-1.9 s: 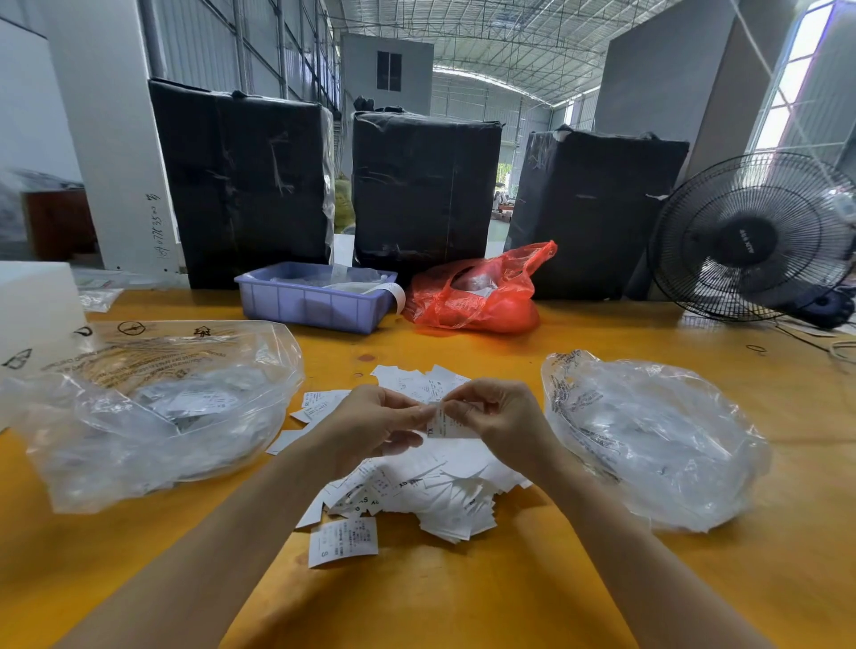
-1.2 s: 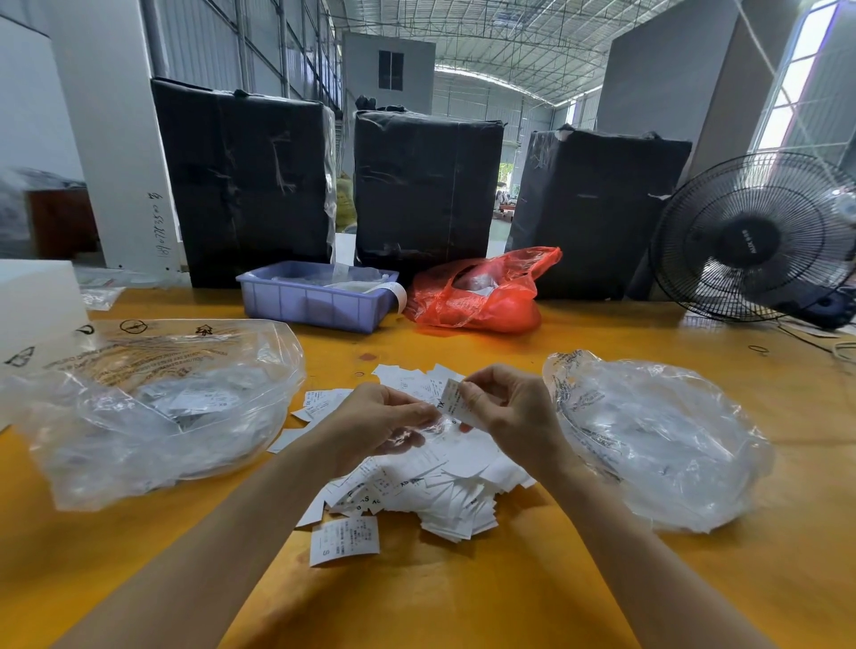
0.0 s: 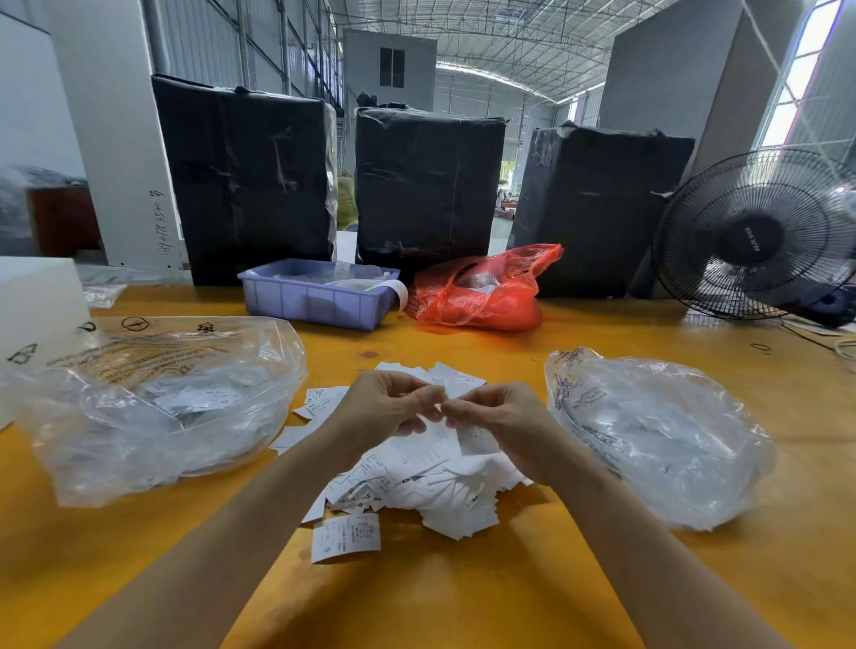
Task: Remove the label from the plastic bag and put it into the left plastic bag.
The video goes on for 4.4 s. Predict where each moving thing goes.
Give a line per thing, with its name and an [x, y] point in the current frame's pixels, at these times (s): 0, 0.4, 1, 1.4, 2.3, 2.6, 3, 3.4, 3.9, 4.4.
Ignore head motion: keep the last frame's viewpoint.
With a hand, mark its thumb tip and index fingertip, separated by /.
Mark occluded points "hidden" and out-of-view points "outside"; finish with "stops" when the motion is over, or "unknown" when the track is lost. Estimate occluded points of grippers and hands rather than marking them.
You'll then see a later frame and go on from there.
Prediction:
white printed label: [475, 436] [468, 442] [484, 398] [480, 398] hidden hidden [470, 410] [473, 397] [478, 383] [466, 396]
small clear plastic sleeve: [436, 408] [420, 388] hidden hidden hidden hidden hidden hidden hidden hidden
left hand: [444, 391]/[447, 398] [424, 367]/[424, 370] [443, 410]/[440, 415] [432, 390]/[436, 394] [459, 402]/[453, 401] [446, 392]/[445, 400] [443, 386]/[443, 396] [445, 401]/[442, 407] [431, 388]/[430, 395] [439, 393]/[436, 401]
right hand: [440, 405]/[441, 418] [436, 413]/[433, 420] [472, 380]/[471, 384] [476, 380]/[469, 373] [439, 405]/[443, 413] [436, 406]/[439, 410] [441, 390]/[441, 402] [441, 411]/[449, 411] [459, 391]/[458, 383] [447, 408]/[449, 407]

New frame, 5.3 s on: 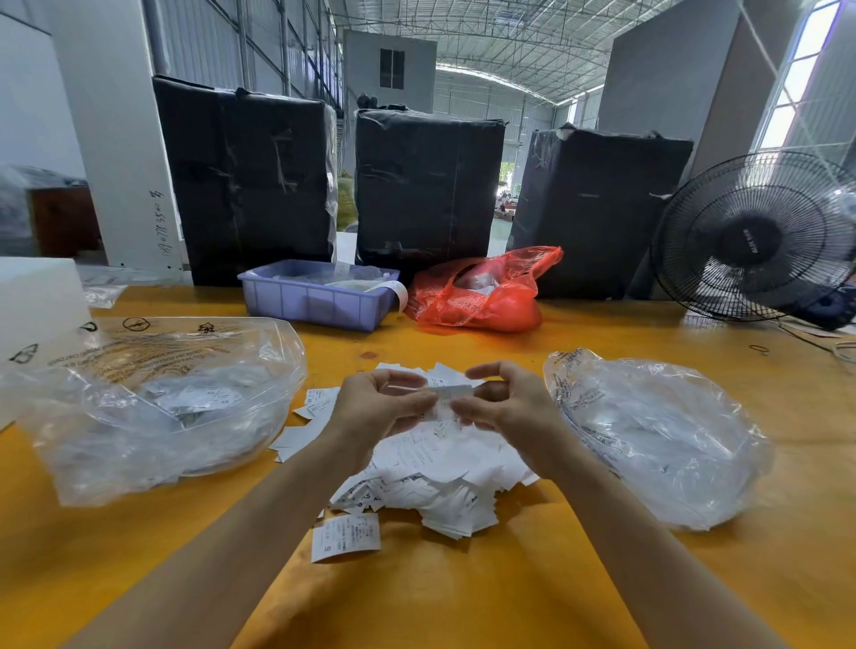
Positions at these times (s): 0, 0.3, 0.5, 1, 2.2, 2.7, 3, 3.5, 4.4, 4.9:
white printed label: [452, 395] [440, 415] [438, 411] [415, 413] [394, 378] hidden hidden hidden hidden hidden
small clear plastic sleeve: [436, 405] [436, 418] [434, 415] [413, 416] [392, 379] hidden hidden hidden hidden hidden
small clear plastic sleeve: hidden hidden hidden hidden hidden hidden hidden hidden [471, 382] [441, 397]
left hand: [437, 399]/[428, 386] [450, 405]/[446, 408] [433, 387]/[440, 410] [418, 365]/[424, 383] [391, 372]/[382, 378] [164, 387]/[163, 387] [278, 341]/[264, 322] [406, 393]/[405, 373] [477, 370]/[467, 363] [441, 373]/[445, 383]
right hand: [448, 406]/[463, 376] [448, 402]/[449, 389] [446, 398]/[451, 376] [417, 418]/[421, 396] [474, 379]/[468, 382] [557, 350]/[551, 353] [589, 427]/[607, 425] [616, 409]/[613, 415] [475, 355]/[474, 381] [466, 387]/[463, 407]

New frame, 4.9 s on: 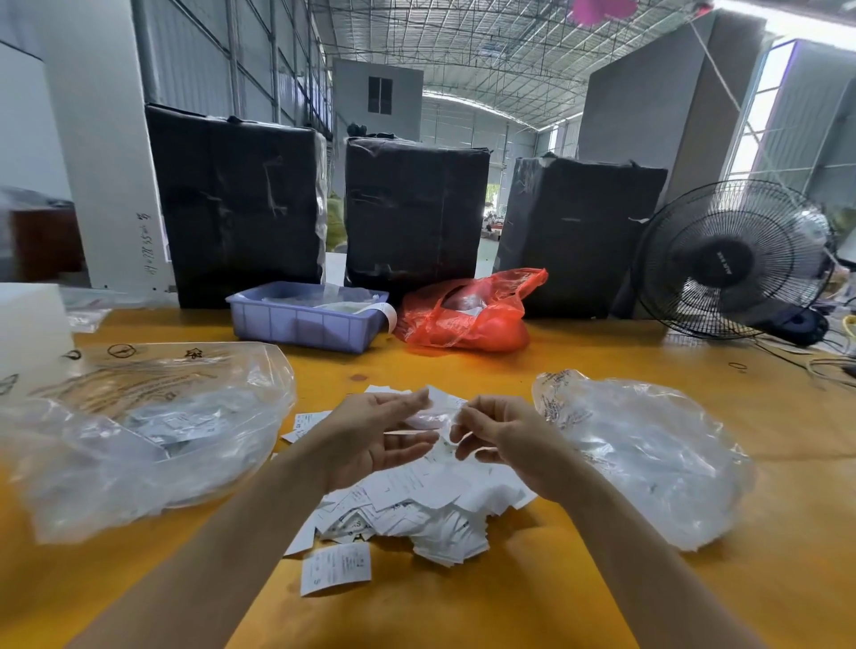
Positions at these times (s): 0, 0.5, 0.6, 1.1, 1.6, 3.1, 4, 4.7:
white printed label: hidden hidden hidden hidden [451, 436] [440, 456] [424, 436] [424, 439]
small clear plastic sleeve: [432, 422] [431, 431] [433, 434] [405, 423] [408, 435] [427, 453] [421, 440] [423, 439]
left hand: [432, 398]/[436, 408] [436, 448]/[430, 415] [441, 454]/[434, 425] [405, 406]/[403, 411] [405, 417]/[407, 423] [433, 436]/[432, 444] [428, 403]/[427, 408] [425, 407]/[426, 416]
right hand: [456, 411]/[453, 431] [429, 423]/[428, 435] [436, 423]/[434, 428] [423, 532]/[423, 482] [452, 427]/[441, 431] [428, 454]/[428, 419] [411, 435]/[413, 395] [440, 423]/[438, 411]

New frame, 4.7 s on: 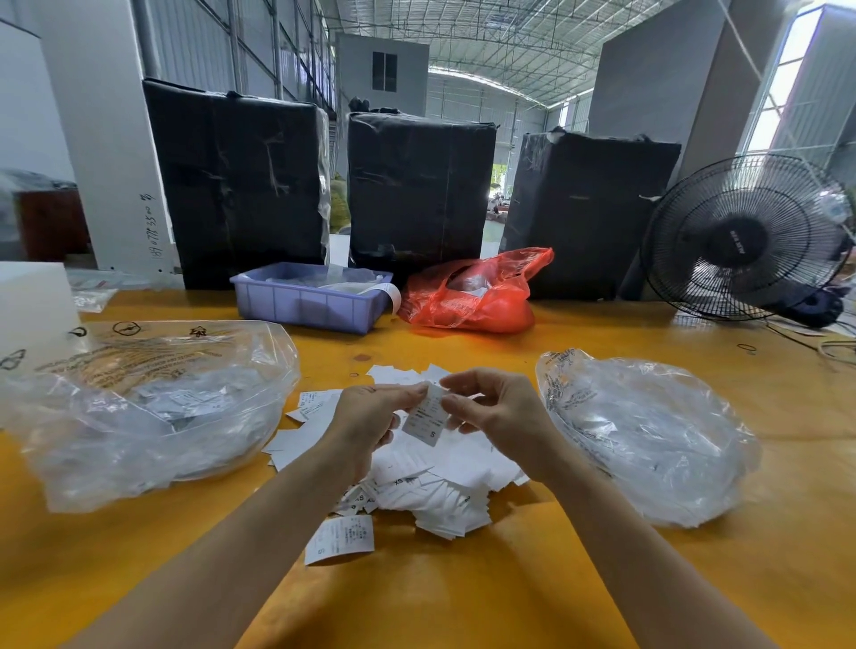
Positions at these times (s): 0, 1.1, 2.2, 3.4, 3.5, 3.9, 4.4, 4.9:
small clear plastic sleeve: hidden hidden hidden [453, 399] [445, 405] [428, 407] [425, 412] [422, 415]
left hand: [428, 385]/[429, 393] [129, 382]/[137, 375] [417, 391]/[416, 373] [454, 397]/[453, 385] [442, 401]/[443, 399] [420, 392]/[414, 407] [421, 386]/[418, 396] [410, 396]/[408, 401]
right hand: [442, 400]/[440, 389] [469, 389]/[461, 381] [641, 374]/[626, 392] [447, 396]/[454, 413] [446, 391]/[443, 417] [443, 397]/[439, 406] [437, 411]/[452, 418] [460, 433]/[466, 436]

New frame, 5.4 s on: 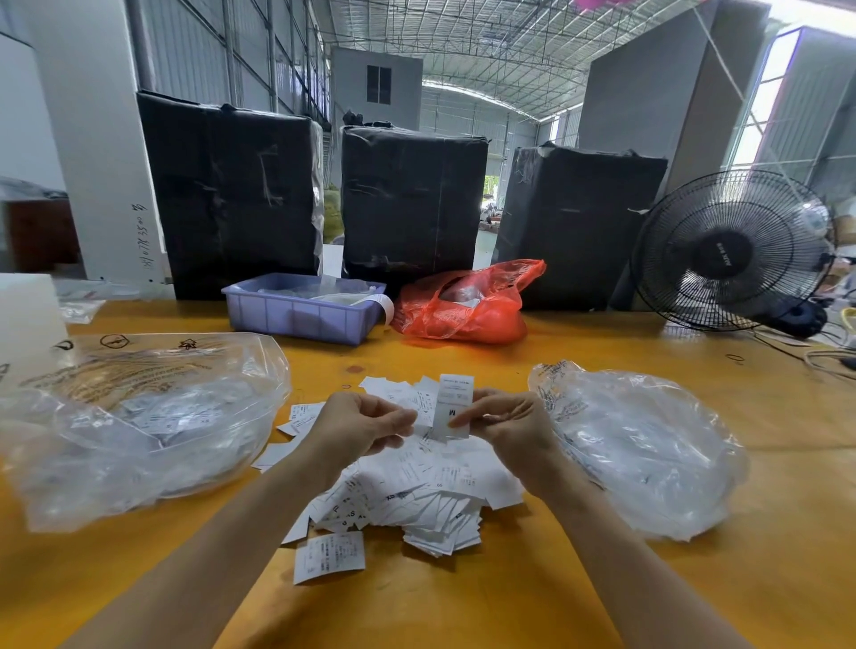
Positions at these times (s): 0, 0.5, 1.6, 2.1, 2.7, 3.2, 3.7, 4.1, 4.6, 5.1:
white printed label: [453, 407] [458, 381] [454, 389] [447, 418] [411, 431] [410, 437] [273, 370] hidden hidden hidden
small clear plastic sleeve: [420, 428] hidden hidden [427, 434] [409, 433] [409, 434] [274, 368] hidden hidden hidden
left hand: [415, 413]/[410, 420] [429, 423]/[426, 427] [429, 420]/[431, 425] [427, 417]/[428, 422] [413, 391]/[410, 400] [414, 389]/[418, 408] [276, 350]/[268, 353] [134, 404]/[140, 402] [357, 379]/[352, 362] [409, 408]/[408, 392]
right hand: [459, 424]/[447, 412] [451, 396]/[472, 360] [438, 402]/[440, 391] [427, 440]/[429, 428] [424, 417]/[434, 380] [434, 413]/[427, 407] [444, 413]/[437, 405] [503, 385]/[493, 379] [604, 430]/[608, 434] [614, 370]/[605, 377]

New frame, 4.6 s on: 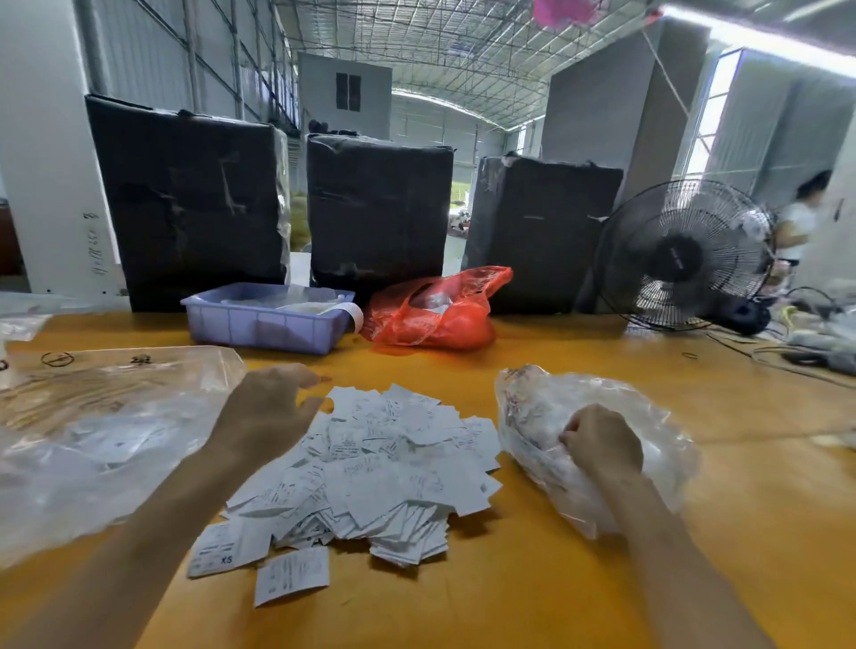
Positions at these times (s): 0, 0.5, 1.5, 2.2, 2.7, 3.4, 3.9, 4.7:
white printed label: hidden hidden hidden hidden [472, 432] [438, 409] [410, 449] [413, 393]
small clear plastic sleeve: hidden hidden [394, 424] [378, 438] [386, 441] [391, 442] [398, 449] [404, 441]
left hand: [321, 390]/[316, 373] [375, 417]/[374, 402] [386, 405]/[383, 409] [378, 434]/[366, 430] [387, 429]/[378, 433] [387, 423]/[384, 429] [400, 433]/[396, 434] [404, 428]/[402, 431]
right hand: [568, 431]/[572, 434] [574, 373]/[567, 379] [401, 413]/[410, 424] [431, 502]/[457, 463] [463, 428]/[462, 439] [429, 421]/[430, 414] [416, 455]/[422, 452] [428, 386]/[425, 370]

